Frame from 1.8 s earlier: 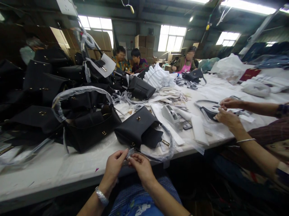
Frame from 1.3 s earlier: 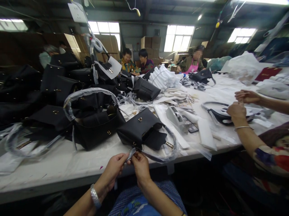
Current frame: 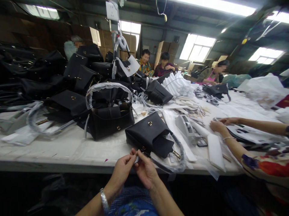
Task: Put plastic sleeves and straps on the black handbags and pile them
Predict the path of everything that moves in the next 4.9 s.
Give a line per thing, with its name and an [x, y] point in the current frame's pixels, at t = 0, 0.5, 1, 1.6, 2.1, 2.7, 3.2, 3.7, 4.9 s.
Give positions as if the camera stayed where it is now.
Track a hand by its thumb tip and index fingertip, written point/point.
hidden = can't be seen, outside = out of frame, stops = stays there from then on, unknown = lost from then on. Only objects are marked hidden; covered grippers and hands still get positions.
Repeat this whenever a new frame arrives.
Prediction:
black handbag with gold clasp: [148, 133] [148, 133] [151, 128] [140, 118] hidden hidden hidden hidden hidden
black handbag with wrapped handle: [111, 119] [111, 119] [111, 119] [111, 119] [111, 119] [111, 119] [111, 119] [123, 107] [139, 132]
left hand: [138, 155]/[138, 163] [137, 154]/[137, 163] [144, 142]/[137, 123] [138, 122]/[132, 119] unknown
right hand: [140, 151]/[137, 153] [149, 165]/[148, 157] [163, 116]/[157, 121] [179, 125]/[172, 126] [182, 140]/[177, 138] [225, 122]/[219, 125] [218, 129]/[211, 129] unknown

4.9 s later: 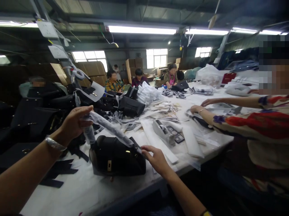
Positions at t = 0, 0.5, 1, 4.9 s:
black handbag with wrapped handle: [117, 156] [115, 161] [117, 160] hidden
black handbag with open flap: [20, 157] [20, 157] [20, 157] [51, 147]
right hand: [144, 151]/[141, 147] [143, 164]/[142, 163] [145, 164]/[142, 164] [124, 148]/[124, 148]

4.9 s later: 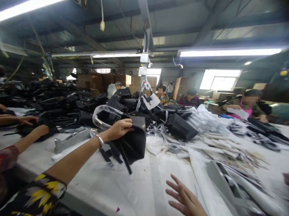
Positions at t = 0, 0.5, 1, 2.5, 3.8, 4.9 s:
black handbag with open flap: [130, 138] [164, 175] [160, 187] [155, 180] [156, 183] [156, 182]
left hand: [133, 129]/[132, 131] [140, 158]/[145, 166] [144, 185]/[151, 179] [132, 185]/[133, 182] outside outside
right hand: [183, 179]/[172, 174] [185, 215]/[184, 200] outside outside [167, 214]/[164, 210] outside/[158, 215]

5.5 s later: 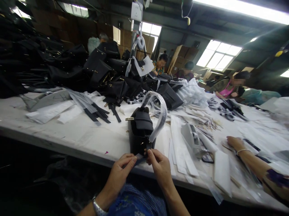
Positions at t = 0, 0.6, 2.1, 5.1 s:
black handbag with open flap: [141, 132] [138, 129] [132, 130] hidden
clear plastic sleeve: [135, 162] [135, 167] [129, 151] hidden
left hand: [137, 159]/[141, 157] [136, 147]/[137, 145] [126, 158]/[132, 151] unknown
right hand: [148, 151]/[145, 159] [141, 147]/[139, 152] [129, 146]/[129, 154] [185, 155]/[182, 158]

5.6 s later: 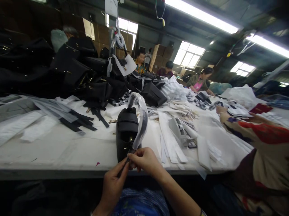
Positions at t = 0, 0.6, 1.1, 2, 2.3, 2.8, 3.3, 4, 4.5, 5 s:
black handbag with open flap: [128, 134] [129, 134] [128, 134] [127, 134] [127, 136] [138, 127] [137, 134] [141, 133] [141, 131] [141, 128]
clear plastic sleeve: [128, 161] [127, 167] [129, 166] [128, 165] [131, 161] hidden hidden hidden hidden hidden
left hand: [130, 166]/[130, 157] [127, 163]/[133, 170] [129, 163]/[132, 172] [128, 165]/[131, 178] [130, 164]/[135, 171] [106, 141]/[100, 130] [126, 153]/[128, 158] [117, 136]/[117, 136] [107, 147]/[107, 141] [96, 169]/[97, 160]
right hand: [128, 154]/[133, 164] [134, 160]/[130, 164] [126, 158]/[123, 159] [129, 161]/[127, 164] [154, 120]/[146, 121] [144, 67]/[147, 78] [151, 103]/[153, 101] [129, 147]/[127, 152] [130, 145]/[126, 145] [125, 141]/[123, 140]

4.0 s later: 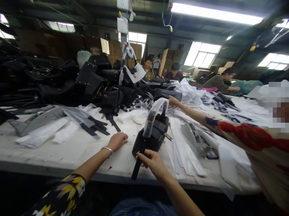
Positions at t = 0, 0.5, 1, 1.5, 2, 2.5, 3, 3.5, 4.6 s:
clear plastic sleeve: hidden hidden [105, 174] [102, 187] [133, 165] [136, 157] [135, 154] [139, 147] [134, 160]
left hand: [128, 141]/[128, 140] [118, 151]/[119, 145] [109, 172]/[109, 163] [117, 166]/[118, 159] [138, 147]/[137, 147] [138, 144]/[137, 143] [136, 144]/[139, 146] [138, 146]/[140, 145] [133, 151]/[136, 152]
right hand: [139, 153]/[137, 157] [140, 151]/[136, 151] [135, 147]/[134, 145] [134, 149]/[132, 147] [144, 146]/[141, 155] [139, 141]/[139, 151] [140, 139]/[140, 149] [141, 139]/[142, 147] [143, 140]/[143, 151]

